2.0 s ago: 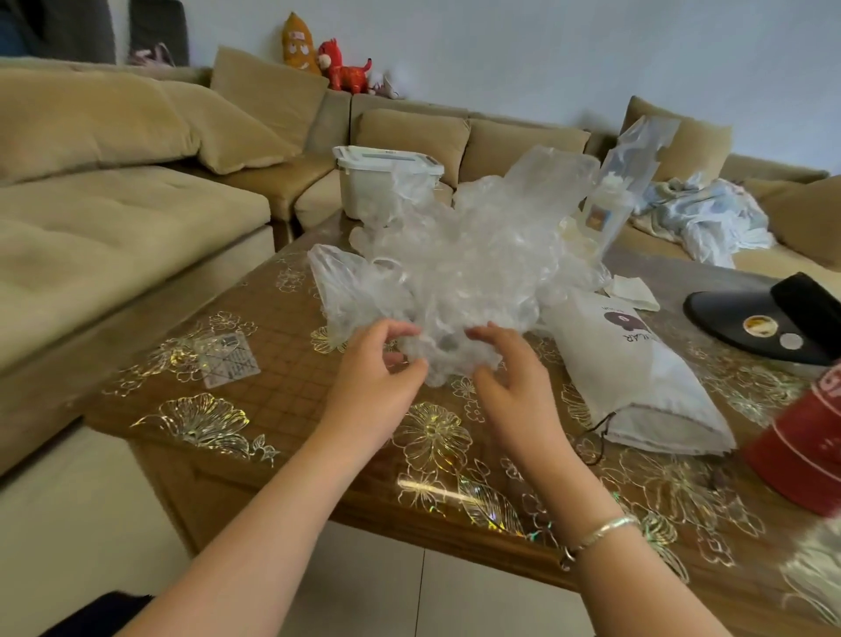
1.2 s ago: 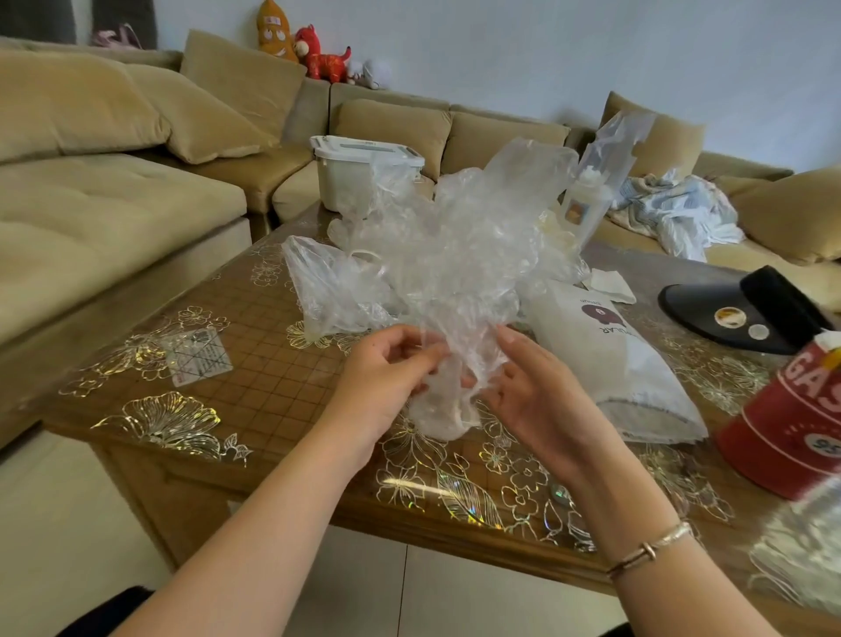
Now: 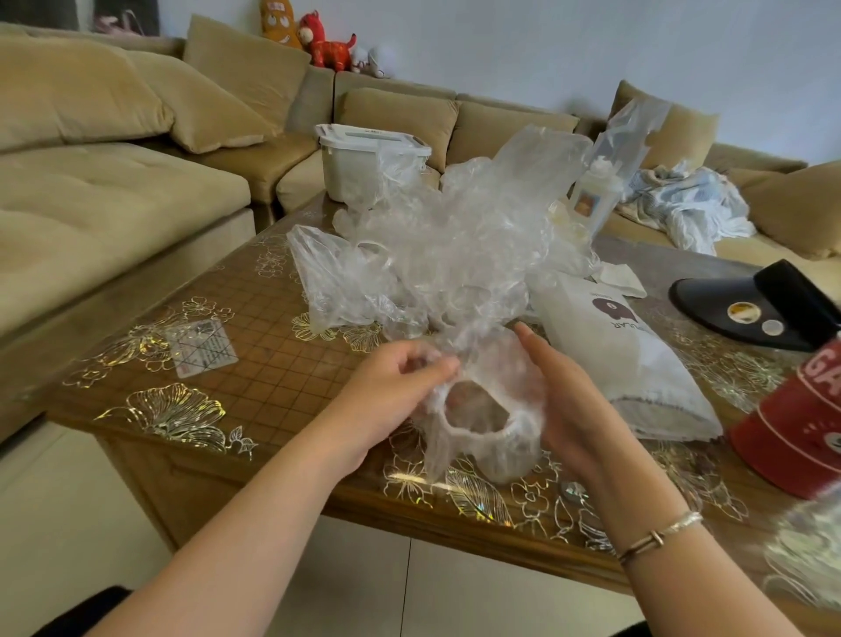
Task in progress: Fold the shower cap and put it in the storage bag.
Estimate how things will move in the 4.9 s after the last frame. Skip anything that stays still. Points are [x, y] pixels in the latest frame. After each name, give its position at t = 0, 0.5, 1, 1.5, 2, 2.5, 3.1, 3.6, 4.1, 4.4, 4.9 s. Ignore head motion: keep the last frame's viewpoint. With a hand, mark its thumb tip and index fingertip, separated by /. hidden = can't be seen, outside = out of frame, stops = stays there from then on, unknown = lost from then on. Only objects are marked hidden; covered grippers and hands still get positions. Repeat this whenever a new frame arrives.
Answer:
clear plastic shower cap: [480, 405] [449, 379] [442, 397] [448, 388] [443, 389] [431, 382] [420, 389] [437, 389] [435, 385] [426, 388] [439, 385]
left hand: [458, 361]/[454, 377] [408, 313]/[383, 350] [374, 327]/[372, 368] [431, 374]/[411, 358] [460, 452]/[414, 378] [374, 350]/[367, 389] [352, 354]/[344, 341] [438, 384]/[439, 344] [428, 373]/[433, 341] [378, 362]/[380, 347] [442, 347]/[432, 336]
right hand: [512, 327]/[484, 339] [489, 351]/[478, 366] [487, 369]/[487, 387] [479, 382]/[479, 348] [490, 396]/[471, 389] [484, 360]/[498, 396] [476, 369]/[499, 370] [445, 368]/[437, 341] [447, 376]/[451, 341] [471, 386]/[487, 378] [491, 343]/[485, 323]

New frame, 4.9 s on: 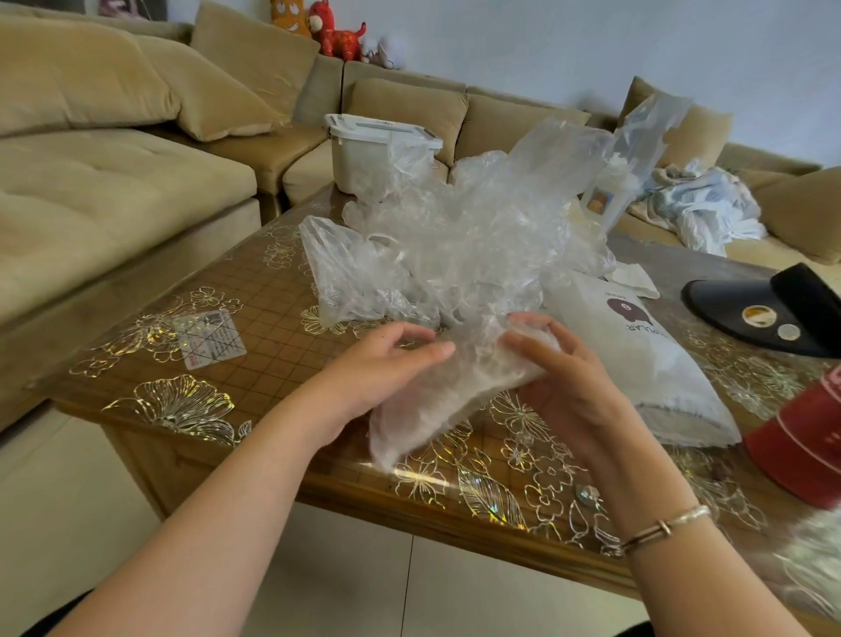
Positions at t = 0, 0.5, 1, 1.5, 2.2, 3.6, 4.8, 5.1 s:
clear plastic shower cap: [453, 384] [437, 363] [435, 364] [447, 373] [439, 371] [443, 379] [609, 375] [696, 402]
left hand: [459, 345]/[447, 333] [434, 360]/[414, 333] [411, 380]/[393, 333] [454, 361]/[445, 377] [421, 372]/[418, 358] [435, 351]/[435, 319] [610, 376]/[576, 347] [665, 418]/[643, 408]
right hand: [508, 341]/[501, 321] [454, 399]/[470, 320] [466, 413]/[451, 391] [462, 384]/[470, 421] [455, 380]/[450, 377] [465, 368]/[471, 354] [636, 380]/[651, 368] [728, 427]/[712, 439]

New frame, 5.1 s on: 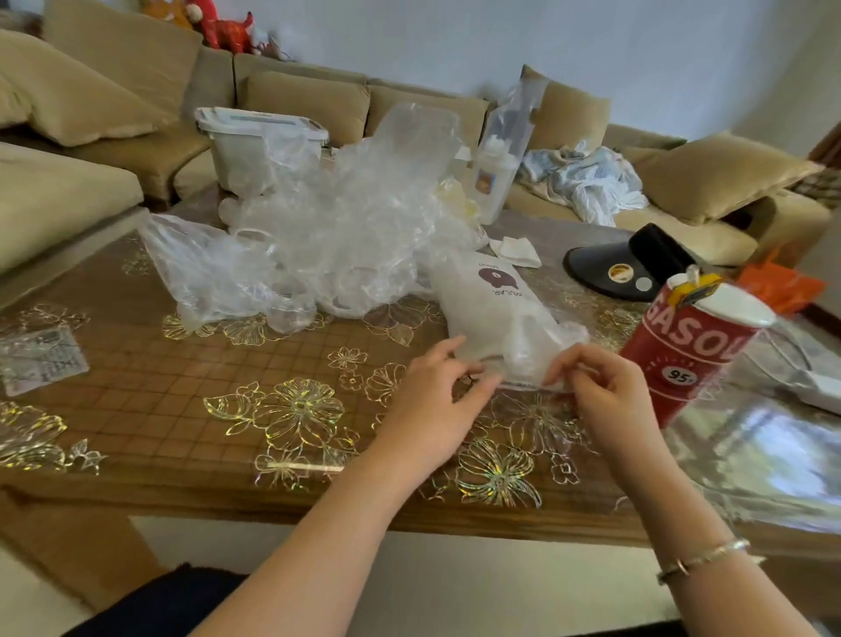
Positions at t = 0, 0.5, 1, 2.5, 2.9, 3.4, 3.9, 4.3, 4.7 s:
clear plastic shower cap: [269, 288] [269, 288] [269, 288] [284, 290] [354, 324] [346, 359] [367, 352] [354, 358] [352, 347]
left hand: [507, 370]/[499, 365] [470, 348]/[478, 333] [455, 364]/[463, 342] [233, 321]/[236, 300] [285, 303]/[276, 285] [287, 305]/[287, 311] [263, 293]/[271, 352] [254, 291]/[259, 355] [269, 336]/[247, 317]
right hand: [567, 370]/[550, 382] [474, 350]/[468, 353] [473, 365]/[463, 369] [298, 305]/[276, 285] [375, 305]/[355, 276] [363, 335]/[339, 329] [418, 309]/[411, 329] [386, 321]/[385, 336] [406, 318]/[400, 363]

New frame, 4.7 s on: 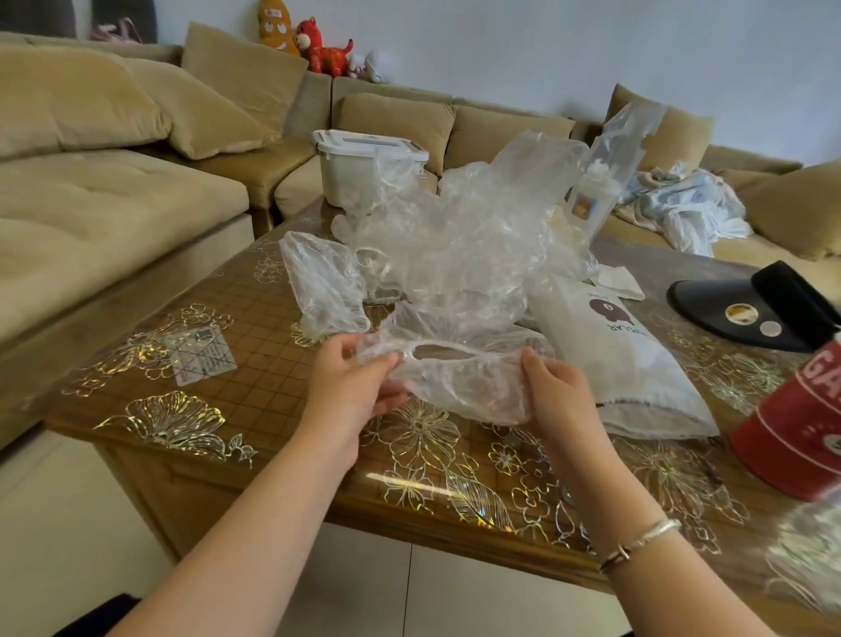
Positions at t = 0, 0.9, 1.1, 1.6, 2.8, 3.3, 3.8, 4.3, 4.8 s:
clear plastic shower cap: [453, 368] [454, 410] [454, 413] [459, 395] [451, 393] [448, 388] [447, 396] [451, 378] [462, 429]
left hand: [397, 355]/[375, 334] [428, 422]/[435, 387] [438, 444]/[422, 375] [437, 400]/[418, 391] [454, 397]/[455, 348] [454, 405]/[440, 351] [405, 372]/[399, 351] [425, 335]/[403, 338] [449, 361]/[459, 377]
right hand: [523, 348]/[510, 392] [472, 471]/[471, 395] [497, 448]/[480, 415] [518, 384]/[530, 429] [465, 388]/[464, 353] [462, 397]/[463, 358] [492, 392]/[510, 362] [483, 366]/[471, 355] [484, 362]/[474, 337]

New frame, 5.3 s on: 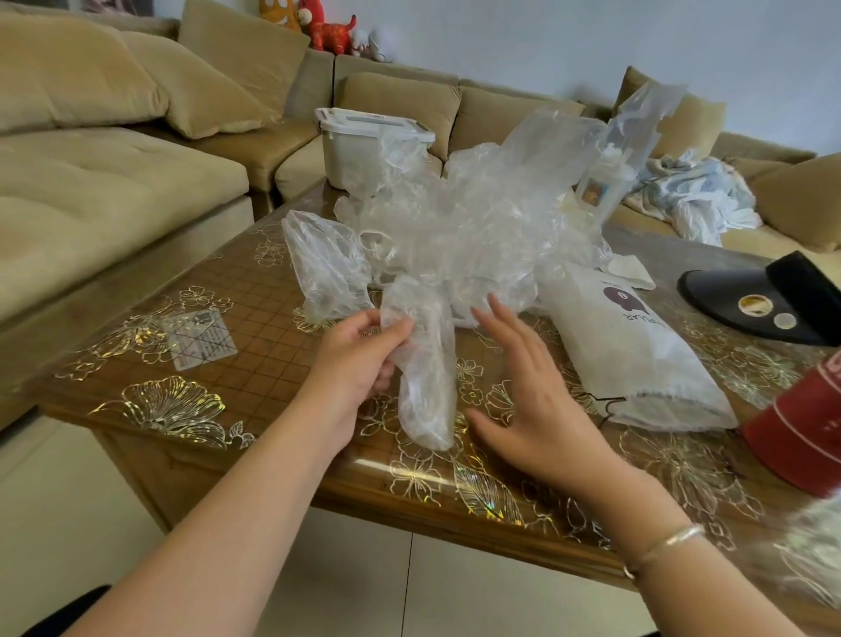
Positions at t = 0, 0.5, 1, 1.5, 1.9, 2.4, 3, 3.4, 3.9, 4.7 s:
clear plastic shower cap: [423, 361] [420, 367] [423, 365] [419, 360] [418, 361] [424, 356] [434, 364] [438, 380] [443, 376] [540, 362]
left hand: [414, 324]/[411, 325] [410, 358]/[384, 310] [422, 339]/[419, 365] [410, 369]/[404, 352] [407, 369]/[401, 353] [431, 369]/[428, 354] [415, 366]/[419, 386] [426, 356]/[417, 321] [436, 380]/[435, 339] [532, 356]/[518, 321]
right hand: [464, 409]/[468, 313] [458, 415]/[448, 403] [443, 379]/[450, 372] [433, 369]/[446, 352] [445, 374]/[437, 362] [442, 404]/[420, 361] [447, 376]/[442, 377] [453, 366]/[453, 380] [451, 367]/[465, 350] [559, 364]/[570, 315]

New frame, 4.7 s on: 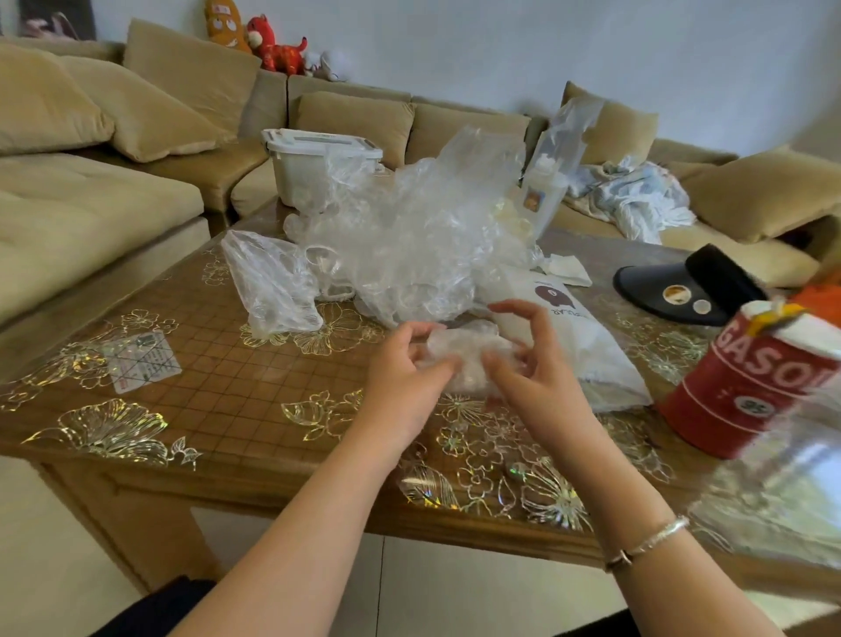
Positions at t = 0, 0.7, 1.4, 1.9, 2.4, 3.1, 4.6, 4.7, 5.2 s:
clear plastic shower cap: [469, 357] [586, 397] hidden hidden hidden hidden hidden hidden hidden
clear plastic shower cap: [273, 284] [273, 284] [273, 284] [273, 284] [273, 284] [278, 284] [417, 382] [417, 393] [404, 383]
white drawstring storage bag: [576, 339] [562, 342] [552, 339] [553, 338] [561, 344] stops
left hand: [462, 353]/[449, 322] [561, 395]/[567, 366] [532, 383]/[557, 363] [541, 399]/[542, 357] [439, 374]/[469, 360] [308, 335]/[304, 308] [344, 327]/[361, 364] [346, 331]/[351, 374] [346, 348]/[343, 360]
right hand: [486, 357]/[491, 313] [622, 407]/[595, 384] [537, 379]/[534, 377] [590, 409]/[553, 360] [507, 374]/[481, 382] [350, 346]/[333, 334] [467, 330]/[458, 349] [466, 333]/[464, 350] [449, 349]/[453, 340]

